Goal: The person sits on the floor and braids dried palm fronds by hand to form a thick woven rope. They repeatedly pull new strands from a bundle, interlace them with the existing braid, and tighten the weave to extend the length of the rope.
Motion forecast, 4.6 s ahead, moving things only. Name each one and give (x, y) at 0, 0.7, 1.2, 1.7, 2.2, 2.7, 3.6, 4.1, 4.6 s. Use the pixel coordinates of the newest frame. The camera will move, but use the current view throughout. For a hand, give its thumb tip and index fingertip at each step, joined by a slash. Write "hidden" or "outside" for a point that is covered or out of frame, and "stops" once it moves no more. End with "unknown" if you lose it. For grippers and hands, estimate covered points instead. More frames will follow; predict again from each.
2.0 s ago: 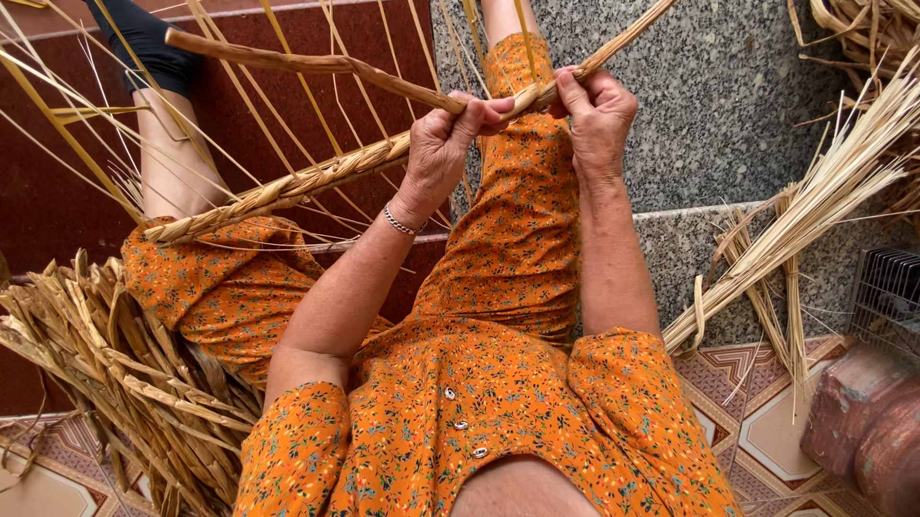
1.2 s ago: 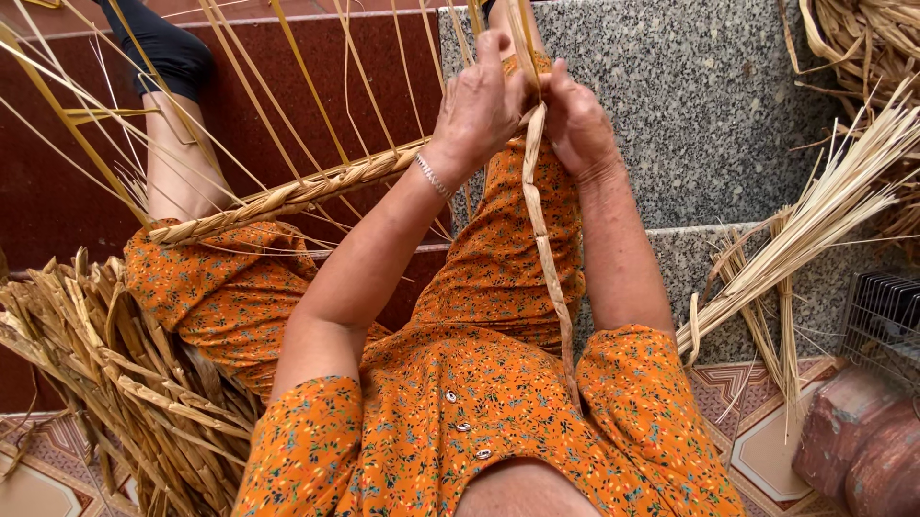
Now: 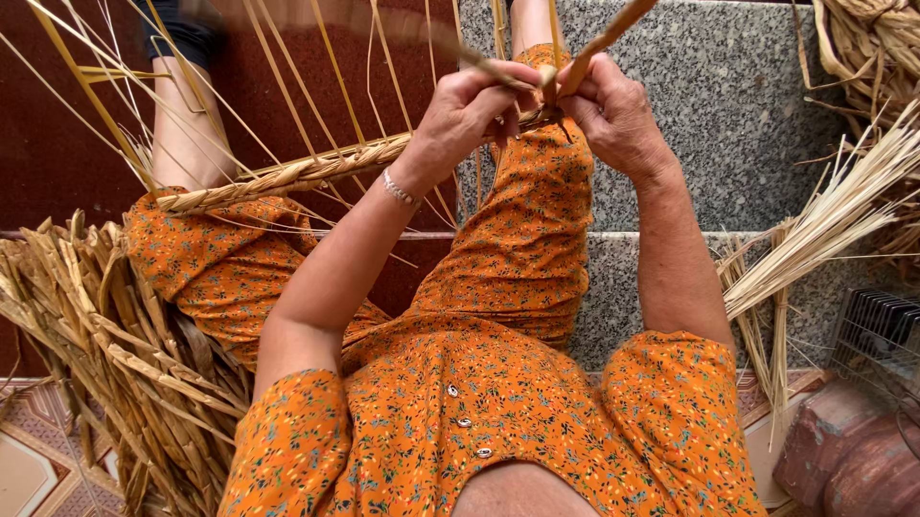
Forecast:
woven braid on a spoked frame: (352, 159) (353, 161) (359, 166) (371, 156) (355, 165) (362, 165) (357, 170) (355, 167) (345, 175)
left hand: (509, 99)/(530, 90) (541, 61)/(535, 61) (479, 121)/(465, 114) (514, 178)/(536, 165) (526, 114)/(496, 112) (487, 130)/(510, 121) (490, 151)/(484, 146) (521, 67)/(505, 70) (442, 140)/(426, 112)
right hand: (564, 96)/(566, 86) (560, 89)/(559, 80) (539, 110)/(542, 112) (540, 83)/(536, 84) (534, 106)/(530, 102) (526, 98)/(529, 105) (513, 98)/(507, 91) (526, 101)/(531, 95) (501, 122)/(505, 121)

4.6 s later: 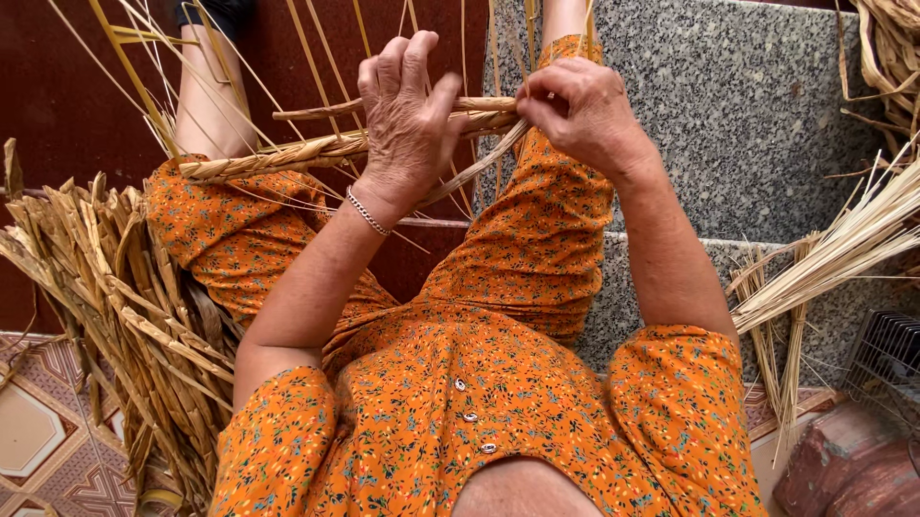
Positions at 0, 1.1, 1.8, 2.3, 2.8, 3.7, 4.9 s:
woven braid on a spoked frame: (359, 142) (370, 142) (393, 136) (427, 138) (430, 143) (380, 128) (377, 145)
long dried palm strand: hidden hidden hidden hidden hidden (294, 189) (277, 227)
left hand: (462, 115)/(449, 84) (515, 44)/(498, 48) (432, 117)/(422, 120) unknown
right hand: (525, 103)/(528, 102) (527, 88)/(525, 86) (519, 88)/(521, 87) (577, 112)/(578, 109) (566, 116)/(565, 110) (519, 120)/(528, 113) (496, 92)/(495, 89)

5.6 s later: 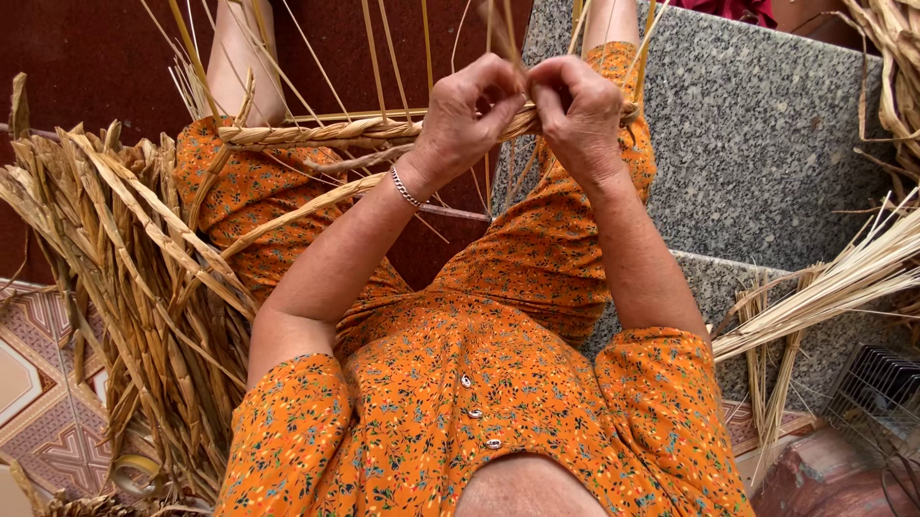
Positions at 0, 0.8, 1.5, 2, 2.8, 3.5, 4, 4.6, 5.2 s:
woven braid on a spoked frame: (417, 129) (438, 122) (418, 131) (415, 129) (423, 123) (434, 129) (443, 136) (434, 130) (439, 138)
long dried palm strand: (295, 215) (284, 220) (309, 118) (282, 103) (215, 93) (208, 102) (215, 116) (248, 180) (263, 169)
left hand: (519, 88)/(513, 83) (444, 128)/(432, 124) (484, 97)/(476, 76) (440, 112)/(468, 114) (442, 207)/(422, 135) (442, 131)/(438, 118) (469, 83)/(460, 84) (448, 97)/(445, 79) (435, 139)/(419, 143)
right hand: (541, 80)/(535, 84) (532, 78)/(541, 75) (510, 102)/(510, 97) (493, 92)/(494, 91) (495, 78)/(504, 69) (543, 65)/(555, 47) (488, 114)/(488, 111) (477, 100)/(477, 102) (486, 99)/(489, 108)

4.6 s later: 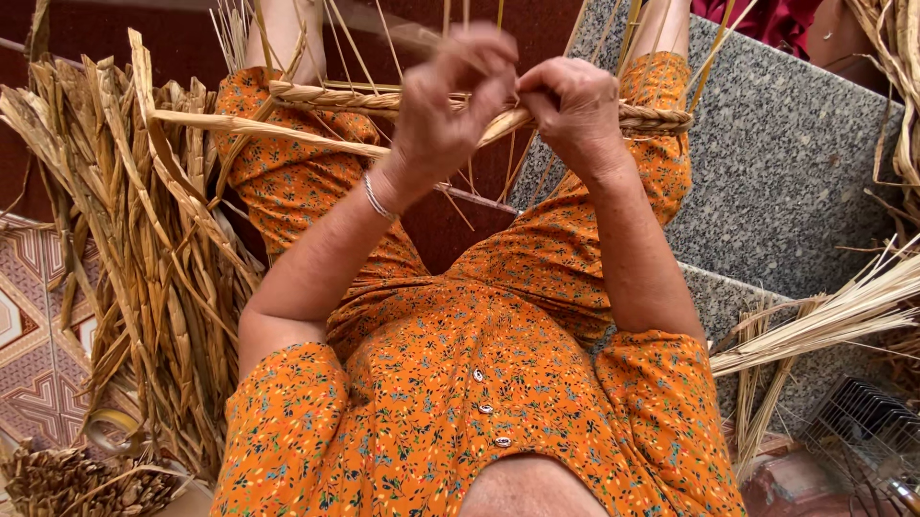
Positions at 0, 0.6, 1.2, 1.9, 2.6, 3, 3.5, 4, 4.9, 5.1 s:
woven braid on a spoked frame: (474, 109) (475, 118) (478, 93) (480, 123) (492, 103) (487, 127) (483, 114) (491, 108) (491, 117) (496, 114)
long dried palm strand: (273, 131) (289, 121) (366, 145) (493, 22) (484, 37) (448, 72) (241, 139) (320, 163) (429, 218) (448, 206)
left hand: (508, 75)/(507, 56) (472, 118)/(454, 120) (373, 154)/(347, 103) (478, 64)/(476, 19) (470, 74)/(474, 82) (410, 165)/(417, 174) (286, 110)/(311, 110) (362, 185)/(388, 185) (467, 122)/(446, 90) (474, 106)/(456, 101)
right hand: (524, 85)/(524, 87) (531, 86)/(531, 96) (526, 77)/(520, 70) (504, 89)/(506, 98) (519, 45)/(525, 28) (516, 73)/(527, 68) (518, 77)/(519, 62) (503, 84)/(511, 81) (505, 106)/(504, 102) (514, 89)/(516, 90)

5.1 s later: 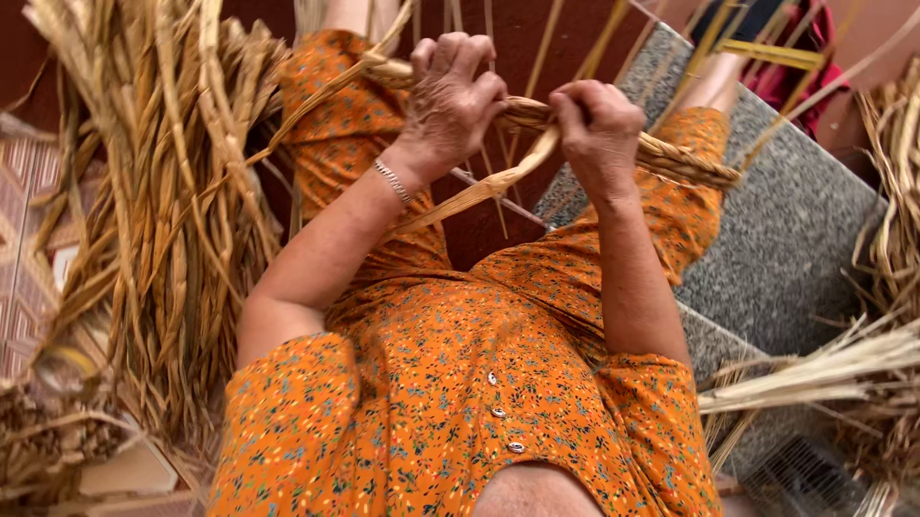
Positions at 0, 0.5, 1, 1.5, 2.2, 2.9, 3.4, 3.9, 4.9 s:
woven braid on a spoked frame: (535, 113) (533, 113) (535, 117) (537, 83) (532, 95) (541, 97) (524, 99) (523, 105) (534, 103)
long dried palm strand: (467, 197) (423, 218) (427, 219) (450, 171) (465, 170) (472, 170) (347, 72) (535, 35) (301, 91)
long dried palm strand: hidden hidden hidden (318, 104) (347, 91) (356, 103) (302, 146) (337, 136) (468, 139)
right hand: (557, 92)/(559, 94) (560, 97)/(562, 93) (554, 108)/(557, 99) (575, 65)/(572, 59) (563, 69)/(568, 57) (565, 65)/(572, 67) (533, 95)/(529, 71) (543, 79)/(544, 79) (539, 64)/(564, 47)

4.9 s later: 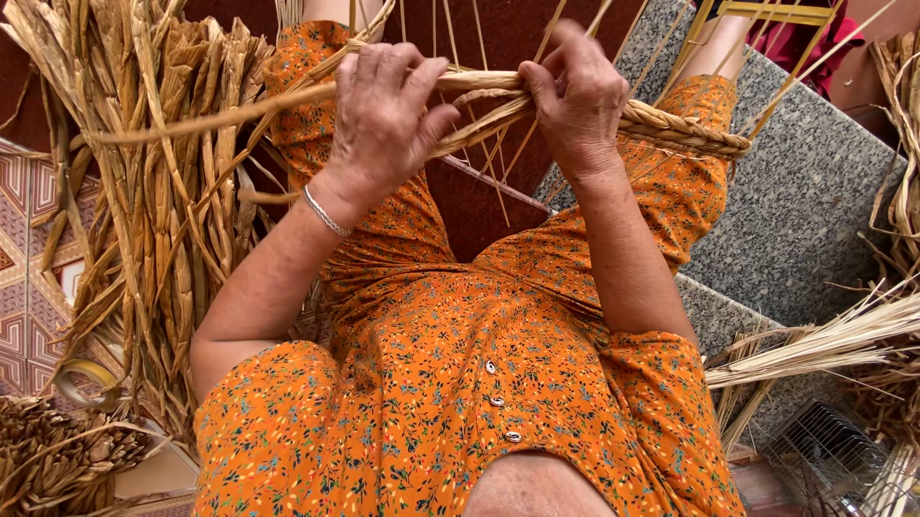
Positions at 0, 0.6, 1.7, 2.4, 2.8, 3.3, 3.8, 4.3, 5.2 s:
woven braid on a spoked frame: (525, 98) (518, 93) (541, 108) (549, 96) (543, 101) (544, 103) (551, 107) (560, 108) (566, 116)
long dried palm strand: (287, 101) (410, 56) (332, 139) (402, 186) (466, 135) (214, 69) (457, 21) (428, 22) (284, 126)
long dried palm strand: (460, 138) (407, 22) (273, 133) (374, 118) (314, 164) (408, 121) (424, 152) (304, 189) (410, 147)
left hand: (457, 119)/(438, 76) (381, 22)/(376, 1) (478, 125)/(485, 72) (351, 109)/(333, 87) (442, 175)/(426, 131) (379, 38)/(377, 17) (479, 29)/(449, 30) (467, 83)/(481, 87) (397, 150)/(372, 156)
right hand: (527, 57)/(552, 38) (501, 80)/(510, 75) (488, 80)/(494, 77) (518, 45)/(523, 29) (507, 53)/(528, 20) (478, 82)/(475, 66) (492, 76)/(487, 65) (493, 57)/(494, 59) (477, 50)/(472, 52)

